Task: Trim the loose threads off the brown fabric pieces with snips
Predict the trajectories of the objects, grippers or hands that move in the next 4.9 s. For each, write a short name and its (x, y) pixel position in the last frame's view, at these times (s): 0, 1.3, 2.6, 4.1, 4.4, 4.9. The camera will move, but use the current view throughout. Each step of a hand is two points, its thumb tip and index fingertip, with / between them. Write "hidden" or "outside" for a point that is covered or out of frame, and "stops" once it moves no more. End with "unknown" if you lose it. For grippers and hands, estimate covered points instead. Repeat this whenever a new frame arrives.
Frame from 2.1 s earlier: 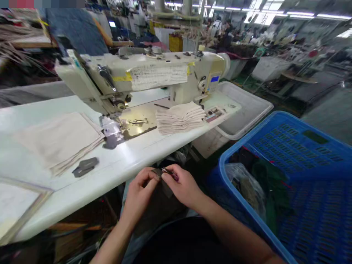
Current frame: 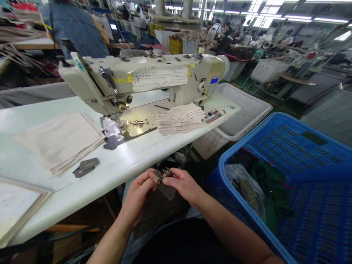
purple-handled thread snips: (169, 173) (173, 171) (175, 163) (160, 178) (160, 178) hidden
right hand: (162, 180)/(163, 182) (162, 178)/(166, 180) (163, 174)/(169, 172) (162, 176)/(161, 185) stops

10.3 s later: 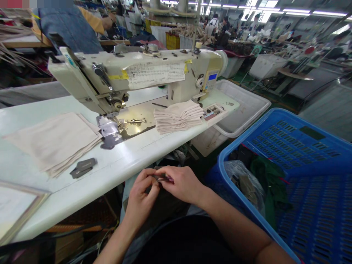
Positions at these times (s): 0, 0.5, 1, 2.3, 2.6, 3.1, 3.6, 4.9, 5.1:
brown fabric piece: (163, 201) (162, 200) (161, 198) (164, 198) (165, 200) (162, 206) (163, 202) (164, 189) (164, 190)
purple-handled thread snips: (167, 178) (169, 176) (162, 176) hidden hidden (169, 180) (170, 179) (173, 162) (174, 162)
left hand: (157, 180)/(161, 190) (155, 180)/(157, 190) (155, 178)/(159, 186) (157, 180)/(159, 188) (157, 182)/(160, 188) (159, 182)/(161, 189) (157, 181)/(160, 191) (158, 172)/(158, 162) (159, 173)/(162, 165)
right hand: (161, 181)/(157, 177) (159, 178)/(160, 181) (163, 178)/(161, 181) (162, 179)/(164, 182) (161, 181)/(165, 183) (153, 192)/(153, 178) (161, 181)/(160, 182) (160, 169)/(161, 170) (160, 169)/(160, 167)

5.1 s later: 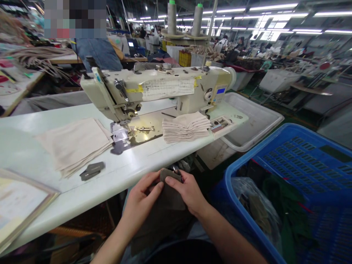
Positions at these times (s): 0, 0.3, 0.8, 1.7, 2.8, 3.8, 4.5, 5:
brown fabric piece: (167, 202) (164, 203) (163, 208) (168, 209) (164, 210) (168, 210) (168, 211) (164, 211)
purple-handled thread snips: (178, 173) (177, 170) (176, 172) (179, 175) (166, 186) hidden (182, 183) (179, 181)
left hand: (163, 183)/(166, 175) (163, 183)/(165, 174) (160, 182)/(154, 177) (163, 188)/(162, 195) (160, 186)/(161, 194) (161, 189)/(163, 193) (161, 191)/(162, 198) (160, 191)/(159, 200)
right hand: (164, 179)/(164, 177) (166, 177)/(163, 177) (167, 177)/(162, 179) (165, 179)/(163, 177) (167, 188)/(164, 190) (165, 187)/(168, 191) (168, 184)/(172, 185) (167, 186)/(172, 185)

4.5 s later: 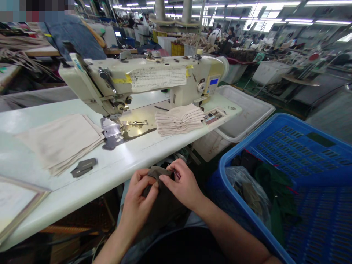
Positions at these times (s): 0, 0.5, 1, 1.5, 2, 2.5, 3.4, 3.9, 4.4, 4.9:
purple-handled thread snips: (177, 174) (173, 173) (177, 167) (161, 180) (160, 182) (167, 179) (179, 173) (171, 180) (176, 168) (160, 181)
right hand: (162, 176)/(167, 176) (162, 178)/(167, 176) (165, 170)/(170, 167) (161, 180)/(159, 181) (162, 180)/(160, 182) (160, 181)/(161, 184) (162, 177)/(168, 168) (158, 184)/(163, 183) (165, 170)/(170, 171) (161, 180)/(162, 186)

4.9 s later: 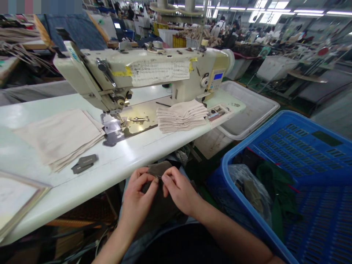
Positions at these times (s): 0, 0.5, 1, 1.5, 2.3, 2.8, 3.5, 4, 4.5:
purple-handled thread snips: (162, 179) (166, 178) (171, 176) (175, 175) (175, 169) (174, 174) (174, 166) (174, 177) (164, 181)
left hand: (156, 179)/(156, 185) (157, 179)/(157, 187) (157, 180)/(158, 187) (157, 185)/(156, 193) (159, 182)/(160, 189) (159, 183)/(158, 188) (160, 180)/(159, 188) (155, 178)/(154, 185) (155, 178)/(155, 184)
right hand: (162, 177)/(164, 183) (160, 180)/(164, 181) (161, 179)/(166, 180) (161, 178)/(165, 179) (163, 174)/(167, 175) (163, 185)/(162, 175) (166, 180)/(166, 174) (159, 185)/(163, 176) (163, 182)/(160, 184)

